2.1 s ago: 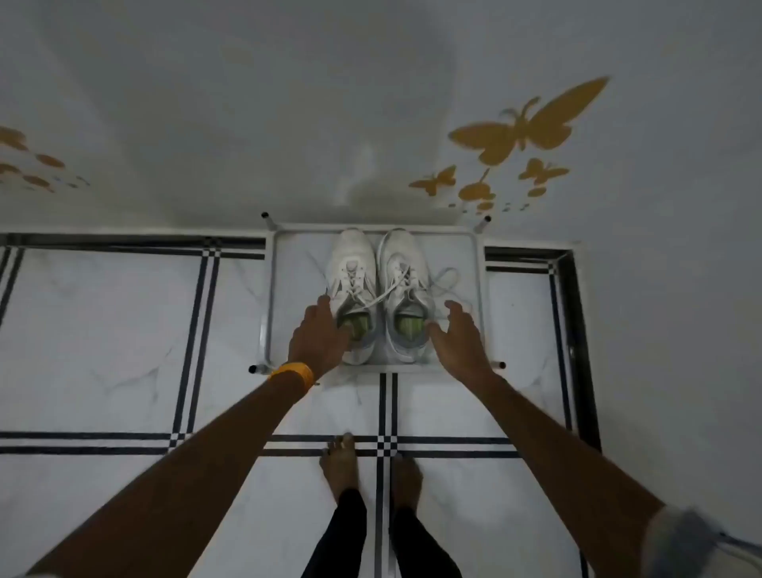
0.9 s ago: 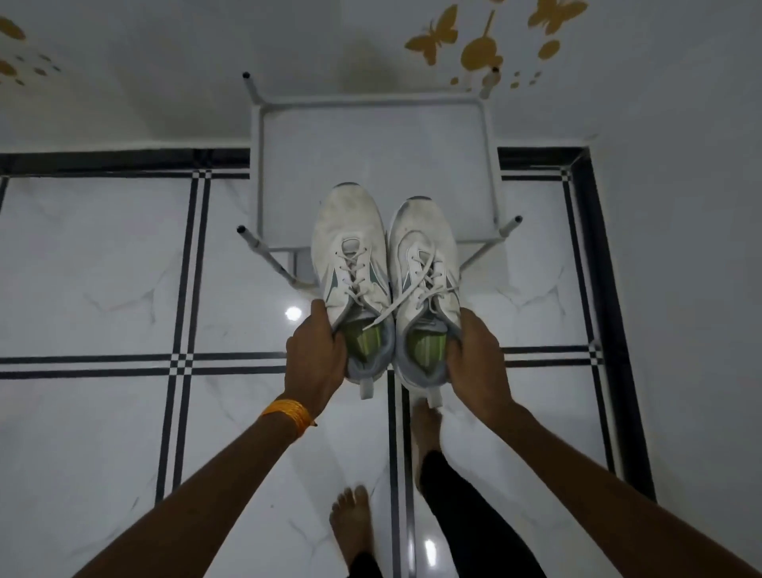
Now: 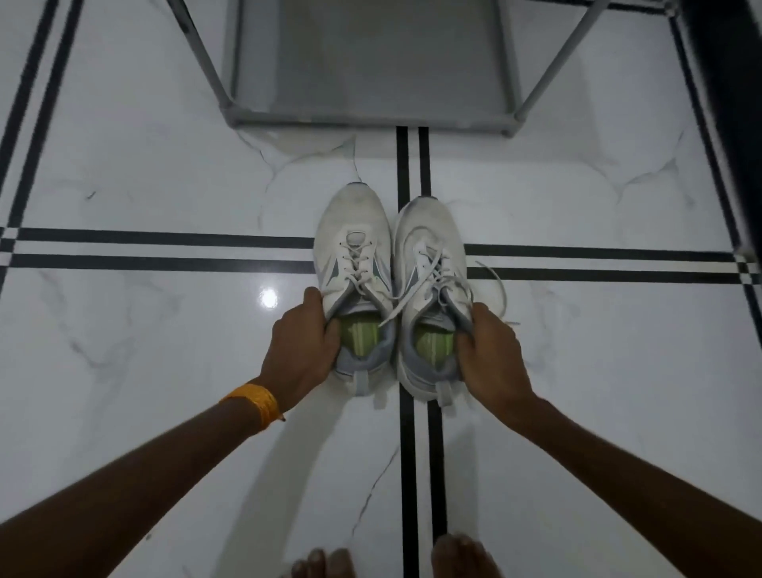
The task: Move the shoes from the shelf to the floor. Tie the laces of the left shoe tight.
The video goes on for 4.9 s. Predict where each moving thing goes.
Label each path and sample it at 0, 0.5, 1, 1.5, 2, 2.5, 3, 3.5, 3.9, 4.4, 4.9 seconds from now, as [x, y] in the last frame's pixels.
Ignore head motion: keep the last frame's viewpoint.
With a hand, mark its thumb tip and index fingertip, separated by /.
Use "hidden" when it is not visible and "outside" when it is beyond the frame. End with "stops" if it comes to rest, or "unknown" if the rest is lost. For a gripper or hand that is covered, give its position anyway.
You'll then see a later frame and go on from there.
white left sneaker: [356, 286] [361, 306] [361, 313] [360, 319] [356, 341] [365, 340] [366, 347] [367, 344] [366, 329] [366, 332] [363, 305]
white right sneaker: [431, 297] [448, 429] stops
left hand: [337, 308]/[328, 309] [345, 287]/[339, 291] [351, 295]/[334, 300] [360, 305]/[339, 302] [334, 238]/[287, 278] [409, 244]/[382, 229] [393, 212]/[388, 233] [404, 211]/[396, 184] [384, 202]/[385, 238] [358, 173]/[355, 201] [243, 273]/[228, 272]
right hand: [461, 326]/[459, 323] [393, 292]/[392, 285] [381, 291]/[407, 305] [375, 303]/[410, 308] [477, 225]/[509, 260] [397, 172]/[427, 193] [417, 185]/[429, 220] [454, 64]/[461, 93] [416, 188]/[413, 188] [402, 225]/[417, 230] [487, 283]/[506, 268]

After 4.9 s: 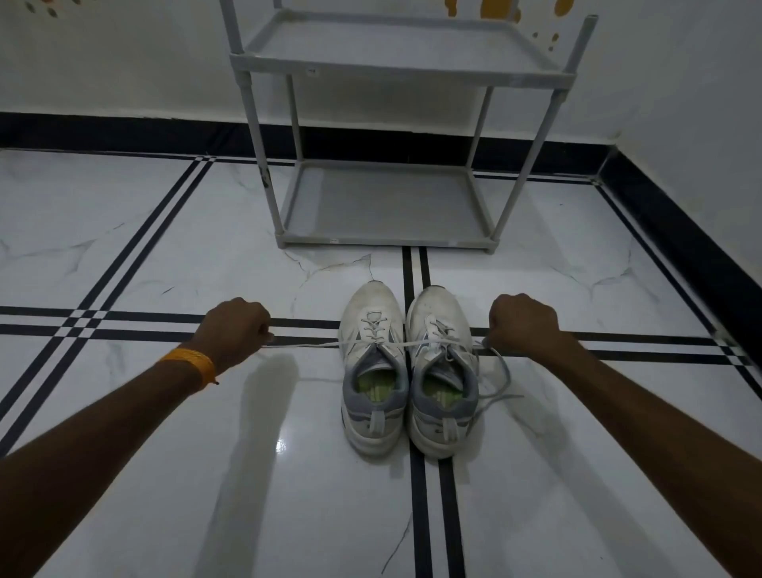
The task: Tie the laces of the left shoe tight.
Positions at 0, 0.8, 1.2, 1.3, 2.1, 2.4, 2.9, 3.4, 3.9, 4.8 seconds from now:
left hand: [275, 335]/[263, 335] [343, 352]/[347, 351] [344, 341]/[336, 357] [346, 313]/[350, 335] [373, 314]/[380, 306] [387, 321]/[373, 306] [384, 315]/[378, 316] [385, 344]/[388, 316] [377, 318]/[385, 333] [347, 345]/[347, 341]
right hand: [481, 345]/[496, 332] [421, 351]/[415, 356] [406, 343]/[414, 356] [401, 320]/[401, 335] [387, 328]/[381, 312] [389, 328]/[400, 310] [388, 321]/[384, 310] [389, 326]/[378, 316] [389, 319]/[386, 315] [439, 350]/[443, 354]

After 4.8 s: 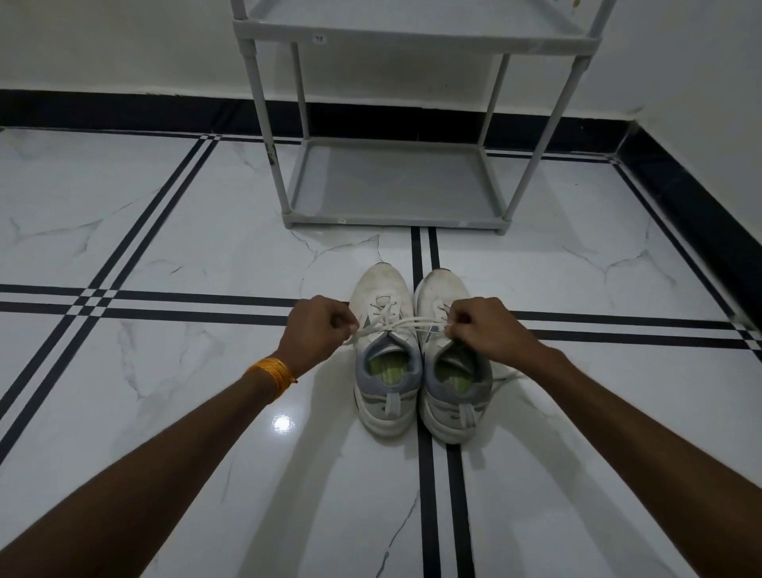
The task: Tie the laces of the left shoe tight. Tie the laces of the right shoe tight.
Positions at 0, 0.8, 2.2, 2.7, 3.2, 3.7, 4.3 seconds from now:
white left sneaker: [386, 348] [383, 349] [383, 352] [382, 351] [380, 354] [334, 348] [338, 338]
left hand: [356, 325]/[356, 321] [344, 331]/[342, 306] [392, 321]/[403, 312] [369, 338]/[379, 314] [335, 350]/[348, 334] [297, 346]/[307, 332] [458, 331]/[448, 336]
right hand: [449, 331]/[453, 335] [445, 316]/[455, 325] [395, 334]/[403, 327] [418, 345]/[413, 337] [418, 350]/[420, 333] [383, 334]/[373, 331] [470, 349]/[477, 346]

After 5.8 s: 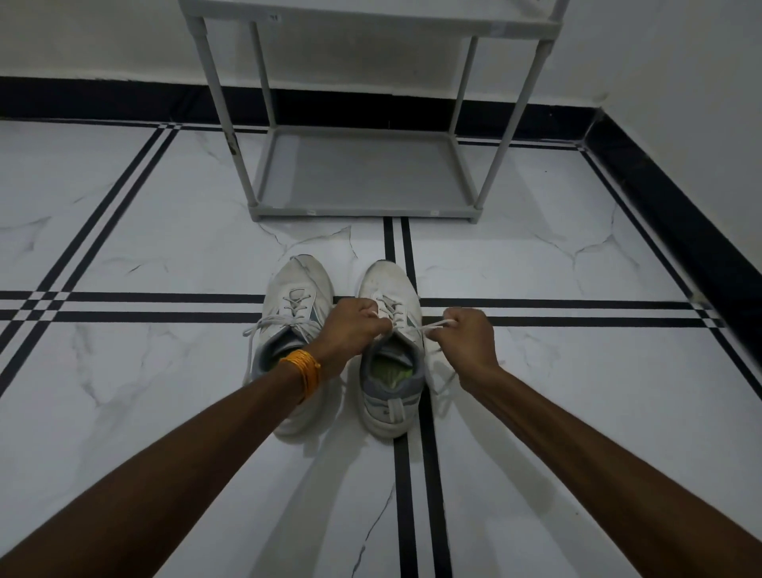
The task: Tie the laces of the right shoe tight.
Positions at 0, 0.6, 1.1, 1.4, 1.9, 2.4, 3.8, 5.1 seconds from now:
white right sneaker: [391, 348] [390, 349] [391, 353] [390, 353] [394, 367] [394, 357] [393, 357] [380, 347]
left hand: [387, 329]/[369, 323] [386, 327]/[362, 324] [389, 334]/[366, 331] [387, 321]/[367, 330] [437, 316]/[413, 322] [422, 248]/[410, 281] [402, 247]/[406, 282] [362, 322]/[365, 322]
right hand: [427, 339]/[450, 338] [408, 326]/[411, 328] [404, 335]/[428, 332] [401, 328]/[428, 333] [407, 247]/[433, 271] [399, 285]/[410, 285] [401, 251]/[404, 266] [415, 318]/[415, 326]

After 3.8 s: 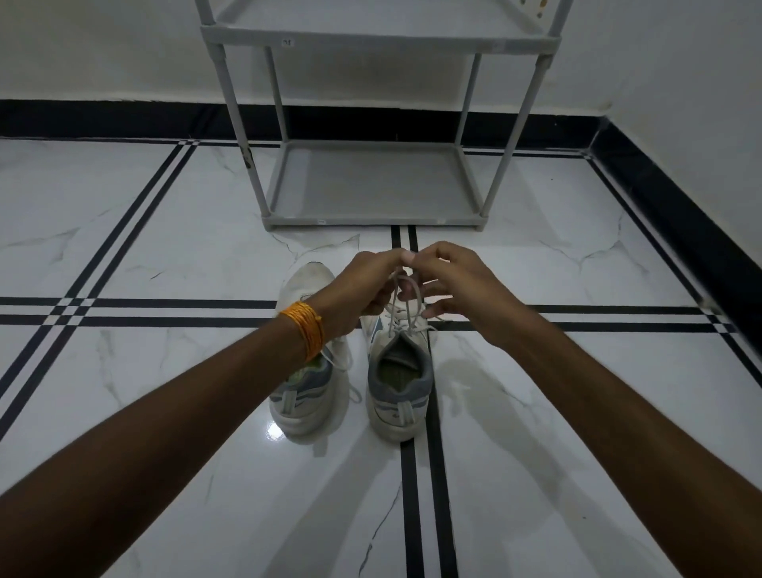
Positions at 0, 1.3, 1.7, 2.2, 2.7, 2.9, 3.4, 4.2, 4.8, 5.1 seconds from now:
white right sneaker: [398, 354] [388, 347] [392, 353] [388, 368] stops
left hand: [408, 253]/[412, 286] [370, 326]/[373, 326] [355, 343]/[364, 336] [375, 290]/[389, 304] [385, 310]/[390, 303] [384, 309]/[391, 302] [404, 325]/[391, 308] [394, 321]/[393, 317] [386, 319]/[393, 329] [391, 319]/[396, 327]
right hand: [406, 257]/[410, 271] [421, 322]/[421, 330] [432, 343]/[432, 348] [413, 304]/[403, 305] [413, 311]/[396, 308] [404, 314]/[396, 309] [402, 325]/[409, 314] [396, 325]/[395, 316] [399, 318]/[403, 317] [390, 319]/[395, 315]

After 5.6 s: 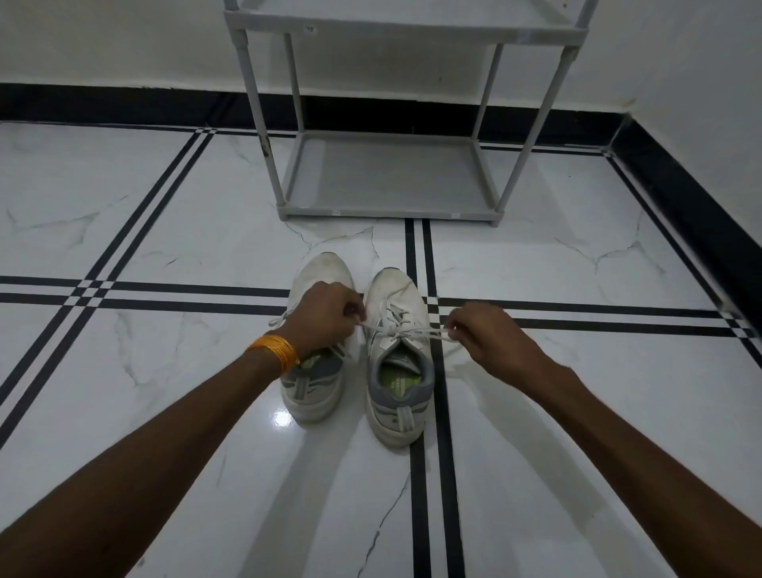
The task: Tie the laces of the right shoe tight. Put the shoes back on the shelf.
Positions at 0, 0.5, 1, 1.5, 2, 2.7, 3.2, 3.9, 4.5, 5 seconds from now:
white left sneaker: [316, 355] [316, 355] [316, 355] [316, 355] [316, 355] [316, 355] [316, 355] [316, 355] [340, 330] [375, 167]
white right sneaker: [398, 355] [401, 352] [401, 352] [401, 351] [405, 355] [406, 356] [406, 357] [405, 355] [406, 333] [459, 192]
left hand: [353, 314]/[366, 314] [353, 330]/[358, 328] [376, 316]/[367, 326] [370, 321]/[365, 328] [406, 331]/[397, 328] [410, 325]/[400, 328] [399, 318]/[384, 346] [390, 304]/[376, 304] [320, 327]/[316, 317] [348, 201]/[346, 181]
right hand: [452, 330]/[449, 332] [460, 346]/[460, 352] [471, 347]/[460, 347] [467, 358]/[457, 358] [412, 338]/[419, 338] [420, 332]/[422, 337] [434, 369]/[432, 346] [427, 334]/[434, 339] [431, 330]/[433, 328] [503, 204]/[493, 207]

